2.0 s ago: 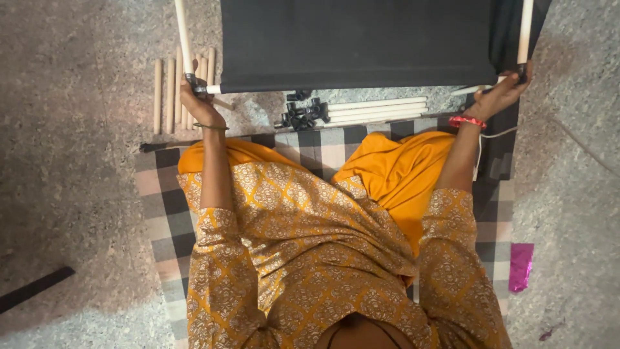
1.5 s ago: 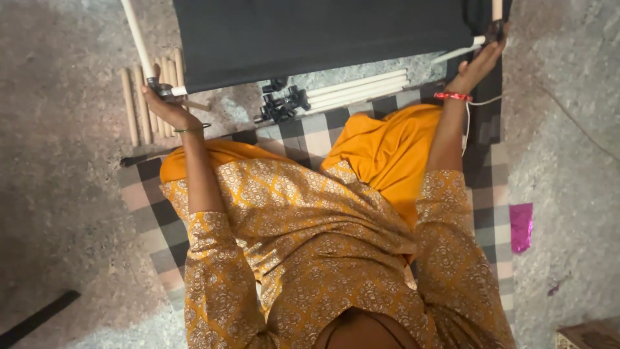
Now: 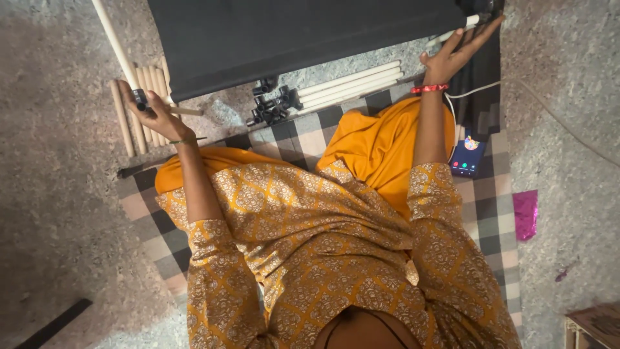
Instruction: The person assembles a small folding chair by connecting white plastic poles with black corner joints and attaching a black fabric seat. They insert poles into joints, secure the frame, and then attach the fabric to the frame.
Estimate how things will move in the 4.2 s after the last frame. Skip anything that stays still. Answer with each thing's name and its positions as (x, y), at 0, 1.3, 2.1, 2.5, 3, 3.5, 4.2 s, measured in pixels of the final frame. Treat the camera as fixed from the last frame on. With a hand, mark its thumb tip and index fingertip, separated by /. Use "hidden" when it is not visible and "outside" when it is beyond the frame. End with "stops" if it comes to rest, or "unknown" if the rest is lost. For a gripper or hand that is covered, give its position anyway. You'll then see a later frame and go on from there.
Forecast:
black fabric seat on pole frame: (305, 21) (301, 8) outside outside stops
white plastic pole: hidden hidden hidden hidden (110, 102) (110, 102) (126, 96)
left hand: (150, 91)/(121, 84) (130, 100)/(141, 80) (139, 102)/(149, 88) (133, 98)/(147, 84) (106, 122)/(100, 115) (155, 105)/(122, 115) (141, 112)/(137, 114)
right hand: (460, 32)/(500, 22) (460, 28)/(499, 18) (465, 25)/(487, 6) (462, 23)/(479, 7) (419, 48)/(418, 43) (366, 60)/(365, 55) (359, 65)/(360, 60)

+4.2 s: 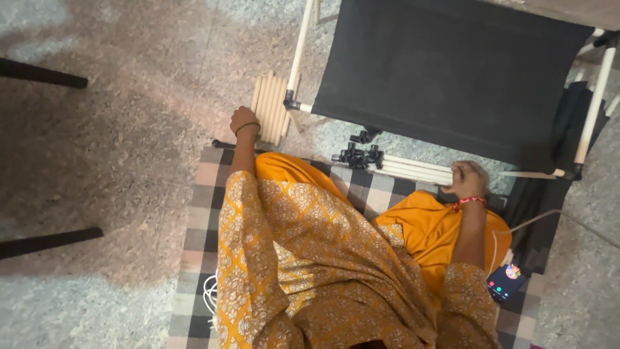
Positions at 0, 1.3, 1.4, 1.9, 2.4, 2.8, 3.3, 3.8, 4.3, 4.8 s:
white plastic pole: (256, 97) (268, 73) (275, 73) (276, 78) (267, 71) stops
white plastic pole: hidden hidden hidden hidden hidden hidden (216, 91) (439, 177) outside outside
white plastic pole: hidden hidden hidden hidden hidden hidden (215, 106) (422, 184) (352, 143) (352, 142)
left hand: (250, 111)/(245, 111) (284, 89)/(277, 80) (287, 88)/(279, 82) (287, 92)/(281, 85) (251, 117)/(250, 116) (256, 130)/(250, 124) (238, 111)/(229, 109) (398, 194)/(402, 184) (360, 163)/(356, 152) (358, 163)/(354, 148)
right hand: (451, 168)/(454, 164) (450, 168)/(450, 163) (449, 169)/(450, 163) (449, 171)/(449, 167) (444, 173)/(444, 168) (440, 176)/(442, 172) (437, 175)/(438, 169) (413, 192)/(417, 179) outside (602, 176)/(605, 172)

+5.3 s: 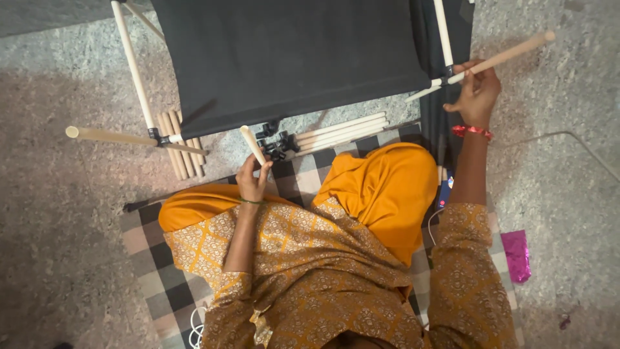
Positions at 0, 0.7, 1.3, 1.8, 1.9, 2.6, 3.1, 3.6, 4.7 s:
white plastic pole: (504, 56) (504, 58) (498, 38) stops
white plastic pole: (254, 146) (256, 145) (294, 135) (396, 24) outside outside outside outside outside
left hand: (272, 161)/(262, 149) (273, 161)/(262, 147) (297, 151)/(288, 138) (335, 93)/(318, 54) (321, 90)/(304, 45) (296, 74)/(295, 50) (296, 74)/(294, 49) (297, 95)/(291, 70) (170, 138)/(161, 141)
right hand: (468, 68)/(467, 66) (470, 70)/(469, 67) (394, 120)/(398, 109) (365, 44)/(368, 35) outside outside outside outside (373, 84)/(379, 64)

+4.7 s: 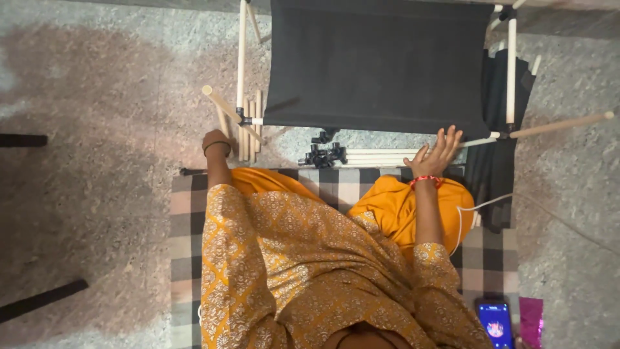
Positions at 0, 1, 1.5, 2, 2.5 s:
white plastic pole: (223, 120) outside outside outside outside
left hand: (233, 140)/(224, 141) outside outside outside outside

